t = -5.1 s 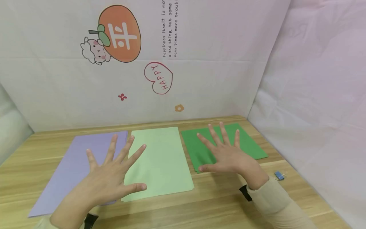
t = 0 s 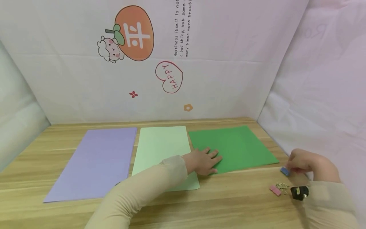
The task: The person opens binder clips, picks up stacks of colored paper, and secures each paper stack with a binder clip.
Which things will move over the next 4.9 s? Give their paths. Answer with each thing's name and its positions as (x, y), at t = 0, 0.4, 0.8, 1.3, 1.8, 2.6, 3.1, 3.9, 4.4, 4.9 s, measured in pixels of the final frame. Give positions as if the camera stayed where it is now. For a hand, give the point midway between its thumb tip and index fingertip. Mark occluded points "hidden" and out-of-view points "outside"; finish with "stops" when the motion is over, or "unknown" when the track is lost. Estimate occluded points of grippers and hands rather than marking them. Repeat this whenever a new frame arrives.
dark green paper stack: (233, 149) (236, 151) (237, 155) (236, 155) (236, 154) (238, 157) (238, 158) (240, 166) (234, 170) (229, 167)
blue binder clip: hidden hidden (273, 154) (267, 152) (264, 150) (262, 149) (263, 148) (265, 149) (263, 141) (263, 137)
left hand: (224, 165) (226, 168) (228, 167) (225, 148) (223, 146) (217, 144) (215, 146) (206, 148) (198, 149) (197, 148)

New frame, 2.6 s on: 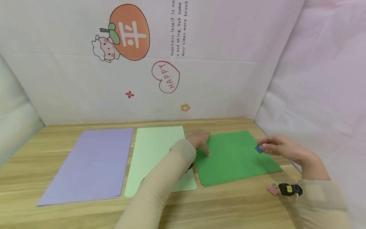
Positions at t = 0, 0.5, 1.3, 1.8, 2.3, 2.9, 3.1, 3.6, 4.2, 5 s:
dark green paper stack: (234, 157) (235, 158) (237, 167) (231, 171) (226, 167) (219, 145) (214, 139) (197, 114) (184, 100) (163, 93)
blue binder clip: (259, 149) (260, 148) (262, 149) (260, 141) (260, 137) (258, 131) (258, 125) (250, 112) (229, 108) (210, 104)
left hand: (214, 145) (212, 146) (203, 148) (195, 150) (194, 148) (188, 141) (183, 138) (166, 127) (151, 125) (133, 130)
right hand: (264, 144) (264, 144) (267, 146) (267, 139) (267, 136) (265, 129) (265, 125) (256, 113) (235, 108) (217, 105)

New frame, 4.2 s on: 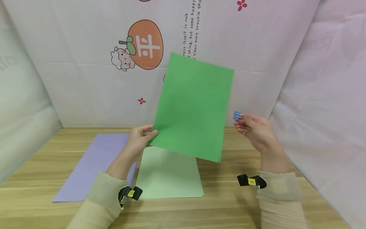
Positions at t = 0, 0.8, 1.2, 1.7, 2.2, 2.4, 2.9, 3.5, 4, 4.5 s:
dark green paper stack: (193, 107) (174, 100) (177, 101) (177, 103) (179, 105) (180, 106) (182, 107) (184, 108) (190, 109) (209, 108)
blue binder clip: (237, 116) (219, 112) (219, 113) (218, 114) (216, 116) (216, 115) (215, 116) (219, 115) (225, 115) (244, 112)
left hand: (162, 130) (145, 133) (147, 134) (147, 136) (149, 137) (149, 137) (151, 138) (154, 139) (162, 144) (181, 143)
right hand: (243, 116) (226, 113) (226, 113) (225, 114) (223, 116) (223, 116) (222, 115) (225, 114) (233, 114) (252, 110)

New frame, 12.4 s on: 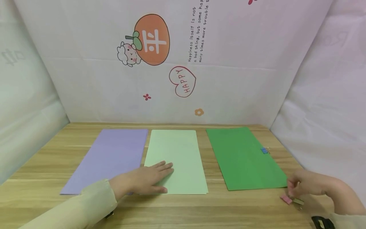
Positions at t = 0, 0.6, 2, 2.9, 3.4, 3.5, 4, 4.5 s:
pale green paper stack: (176, 160) (176, 160) (176, 159) (178, 159) (189, 162) (189, 163) (183, 164) (183, 164)
pink binder clip: hidden (274, 181) (247, 139) (235, 131) stops
left hand: (174, 179) (174, 179) (170, 156) (168, 149) (174, 154) (178, 155) (178, 150) (172, 151)

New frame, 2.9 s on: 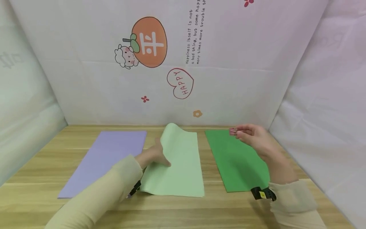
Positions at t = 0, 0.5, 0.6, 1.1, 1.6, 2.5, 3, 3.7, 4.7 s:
pale green paper stack: (176, 160) (187, 164) (187, 164) (182, 166) (181, 166) (183, 165) (182, 154) (182, 127) (179, 121)
pink binder clip: (233, 132) (232, 130) (231, 131) (232, 131) (232, 132) (231, 128) (227, 119) (227, 115) (223, 118)
left hand: (166, 151) (172, 156) (176, 157) (176, 151) (170, 153) (162, 152) (159, 143) (152, 124) (148, 121)
right hand: (240, 131) (238, 128) (237, 129) (238, 130) (239, 130) (236, 126) (232, 118) (231, 113) (229, 115)

